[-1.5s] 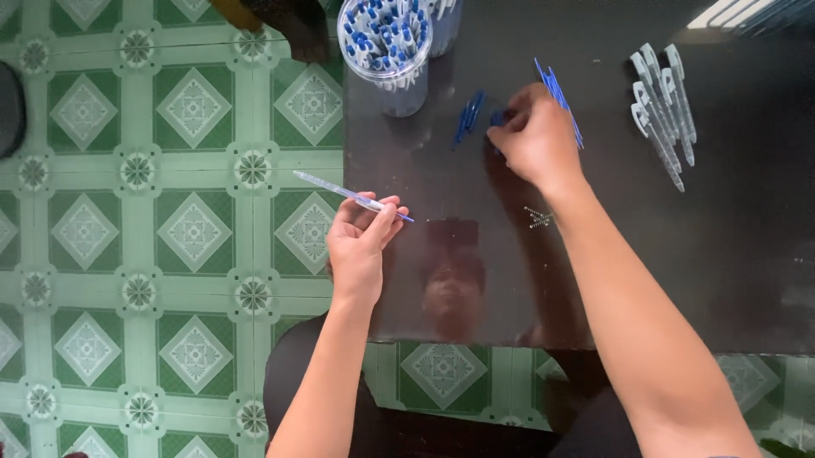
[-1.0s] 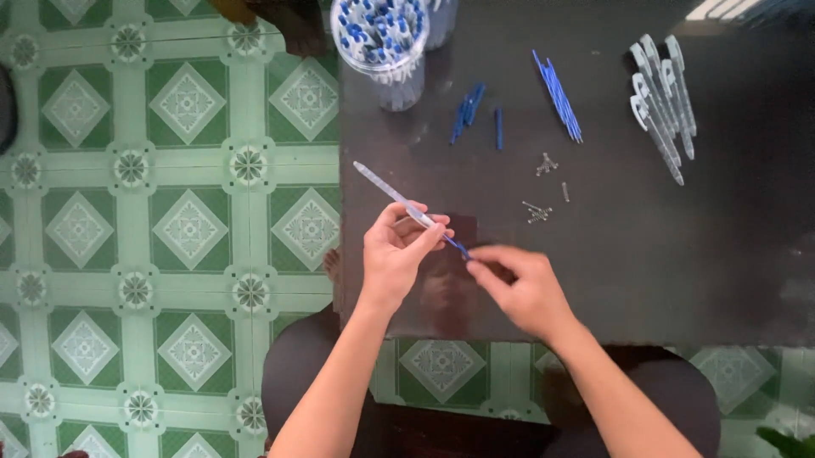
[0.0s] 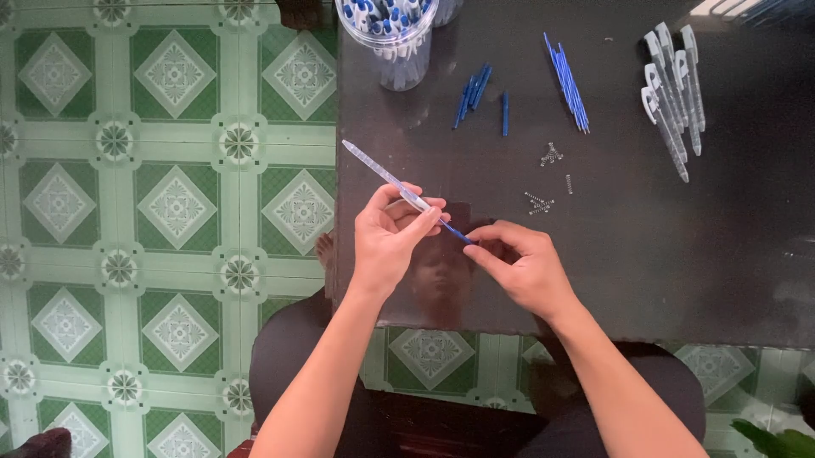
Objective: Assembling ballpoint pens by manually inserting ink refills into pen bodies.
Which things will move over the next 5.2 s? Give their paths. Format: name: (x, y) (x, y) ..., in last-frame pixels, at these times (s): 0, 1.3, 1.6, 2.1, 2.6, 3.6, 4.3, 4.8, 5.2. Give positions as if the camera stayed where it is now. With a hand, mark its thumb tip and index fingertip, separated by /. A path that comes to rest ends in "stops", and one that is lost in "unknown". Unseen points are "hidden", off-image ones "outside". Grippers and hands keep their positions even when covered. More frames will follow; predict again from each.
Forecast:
clear pen barrel with white clip: (388, 177) (434, 207) (418, 186) (418, 182) hidden hidden hidden hidden hidden
clear pen barrel with white clip: (666, 135) (666, 135) (666, 135) (654, 130) (665, 139) (661, 143) (450, 245) (432, 240) (431, 241)
left hand: (437, 212)/(422, 192) (460, 226)/(464, 223) (435, 205)/(445, 211) (407, 195)/(410, 183) outside outside/(358, 28) (453, 256)/(472, 253) (433, 239)/(452, 239) (425, 237)/(450, 240)
right hand: (470, 247)/(468, 241) (473, 247)/(478, 242) (486, 235)/(487, 235) (669, 171)/(674, 169) (714, 158)/(713, 156) (717, 156)/(712, 156) (522, 205)/(513, 209) (567, 80)/(580, 80) (584, 118)/(599, 117)

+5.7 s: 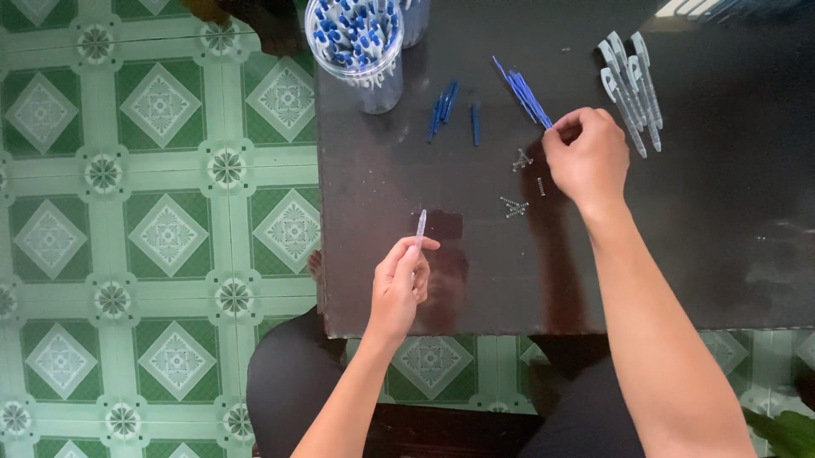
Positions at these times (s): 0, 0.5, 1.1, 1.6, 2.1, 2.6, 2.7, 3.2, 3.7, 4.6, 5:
clear pen barrel with white clip: (416, 251) (414, 257) (408, 245) (412, 252) (414, 252) (381, 233) (371, 225) (381, 226) (407, 233) (328, 218) (345, 222)
thin blue ink refill: (534, 103) (456, 278) (437, 243) (445, 252) (447, 252) (453, 281) (442, 298) (444, 290) hidden hidden hidden
small metal spring: (541, 186) (541, 186) (544, 183) (483, 234) (473, 241) hidden hidden hidden hidden hidden hidden
left hand: (412, 250)/(437, 246) (437, 266)/(429, 257) (429, 256)/(429, 250) (437, 260)/(438, 255) (440, 261)/(440, 255) (383, 232)/(402, 221) (368, 225)/(380, 209) (380, 227)/(385, 210) (424, 248)/(427, 231) (347, 222)/(345, 215) (364, 224)/(360, 216)
right hand: (553, 137)/(557, 138) (493, 278)/(483, 271) (547, 189)/(552, 187) (498, 226)/(490, 214) (474, 244)/(470, 234) (451, 271)/(446, 275) (439, 291)/(434, 296) (442, 286)/(434, 292) (447, 270)/(450, 264) (618, 140)/(637, 131) (472, 144)/(484, 143)

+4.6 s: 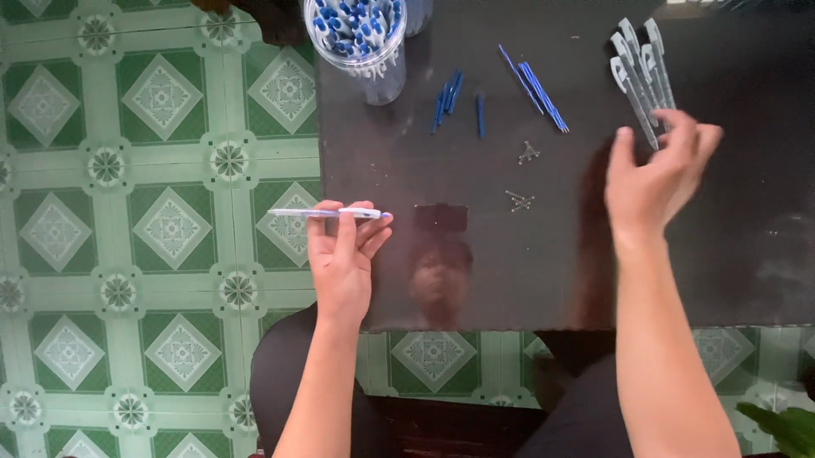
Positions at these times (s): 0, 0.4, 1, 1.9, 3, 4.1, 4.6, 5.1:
clear pen barrel with white clip: (326, 212) (343, 216) (366, 218) (376, 219) (389, 221) (394, 227) (401, 231) (404, 236)
short blue pen plunger: (480, 116) (468, 122) (441, 241) (452, 247) (450, 253) (449, 249) hidden hidden
left hand: (346, 216)/(343, 210) (363, 219)/(358, 210) (384, 223)/(380, 214) (397, 227)/(394, 217) (410, 234)/(409, 222) (409, 233)/(416, 225) (416, 237)/(426, 229) (419, 242)/(429, 232)
right hand: (623, 132)/(643, 122) (473, 136)/(485, 135) (456, 250)/(450, 239) (460, 255)/(443, 234) (465, 260)/(446, 251) (461, 255)/(455, 247) (454, 258)/(453, 252) (456, 257)/(458, 258)

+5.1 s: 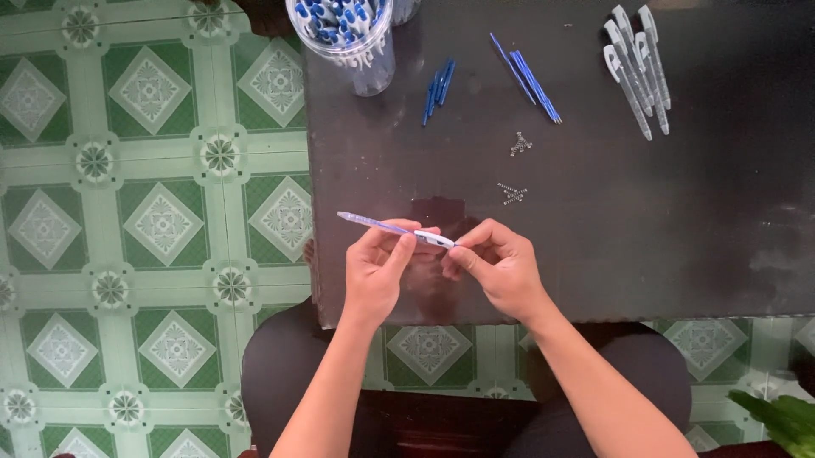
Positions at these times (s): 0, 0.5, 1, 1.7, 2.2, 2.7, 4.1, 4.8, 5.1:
clear pen barrel with white clip: (396, 229) (395, 228) (401, 224) (396, 216) (339, 84) hidden hidden hidden hidden
clear pen barrel with white clip: (653, 85) (653, 85) (653, 85) (653, 85) (653, 85) (653, 85) (444, 284) (403, 264) (401, 263)
thin blue ink refill: hidden hidden hidden hidden hidden hidden hidden (539, 94) (571, 91)
left hand: (412, 235)/(421, 225) (401, 230)/(422, 222) (413, 230)/(429, 223) (417, 228)/(423, 222) (315, 142)/(336, 167) (334, 1)/(333, 17) (436, 294)/(440, 293) (402, 262)/(407, 278) (400, 260)/(407, 276)
right hand: (449, 251)/(451, 251) (455, 242)/(448, 242) (457, 239)/(450, 244) (448, 239)/(442, 246) (513, 286)/(503, 286) (523, 274)/(514, 277) (466, 268)/(457, 253) (559, 118)/(561, 116) (579, 109)/(582, 111)

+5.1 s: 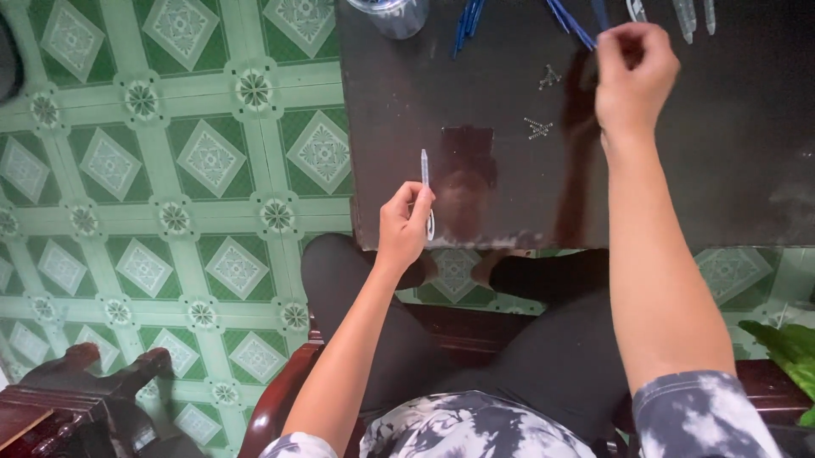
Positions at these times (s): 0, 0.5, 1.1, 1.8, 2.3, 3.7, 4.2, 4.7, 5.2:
clear pen barrel with white clip: (427, 195) (446, 219) (397, 189) (429, 204) (430, 202) (424, 185) (441, 209) (455, 218) (391, 181)
thin blue ink refill: (601, 18) (482, 231) (442, 187) (465, 206) (466, 204) (462, 237) (455, 223) (447, 210) (439, 197)
small metal spring: hidden hidden (531, 124) (496, 186) (496, 186) hidden hidden hidden hidden
left hand: (425, 191)/(432, 205) (462, 224)/(462, 219) (428, 203)/(421, 204) (456, 217)/(457, 210) (456, 217)/(456, 210) (427, 185)/(436, 172) (452, 215)/(462, 207) (477, 229)/(472, 215) (409, 185)/(405, 179)
right hand: (608, 37)/(610, 39) (508, 241)/(507, 234) (531, 131)/(539, 122) (509, 184)/(506, 175) (512, 179)/(509, 172) (468, 243)/(460, 250) (473, 247)/(476, 247) (507, 191)/(491, 225) (459, 53)/(462, 50)

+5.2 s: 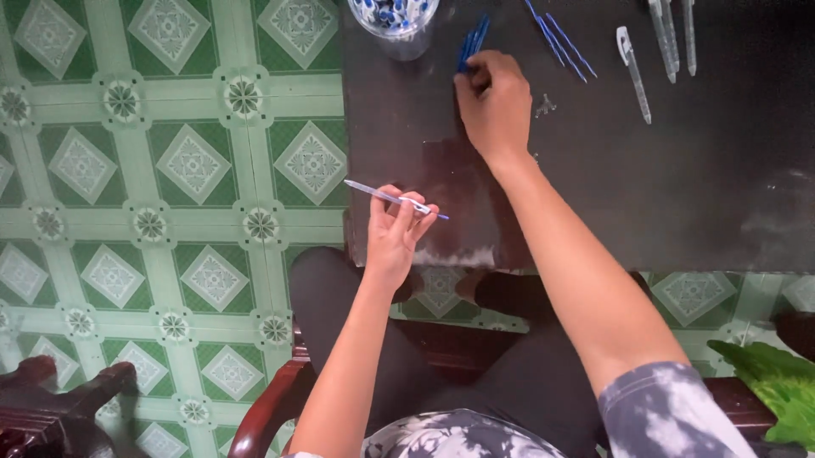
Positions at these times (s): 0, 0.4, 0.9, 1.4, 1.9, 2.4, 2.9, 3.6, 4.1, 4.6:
clear pen barrel with white clip: (388, 197) (391, 196) (394, 197) (396, 196) (400, 197) (400, 198) (410, 202) (419, 226) (299, 32) hidden
short blue pen plunger: (463, 65) (461, 89) (458, 103) (470, 241) (460, 236) (461, 232) (458, 235) hidden hidden hidden
short blue pen plunger: hidden (450, 68) (467, 76) stops
left hand: (408, 202)/(403, 197) (412, 203)/(407, 197) (412, 204)/(404, 195) (415, 204)/(408, 194) (418, 206)/(412, 196) (418, 206)/(412, 196) (431, 213)/(425, 203) (442, 239)/(437, 226) (299, 39)/(286, 31) unknown
right hand: (462, 78)/(465, 75) (461, 90)/(467, 95) (469, 115)/(470, 113) (479, 251)/(472, 243) (473, 244)/(468, 238) (478, 243)/(472, 237) (468, 244)/(462, 233) (462, 252)/(460, 240) (488, 240)/(481, 237) (579, 173)/(577, 177)

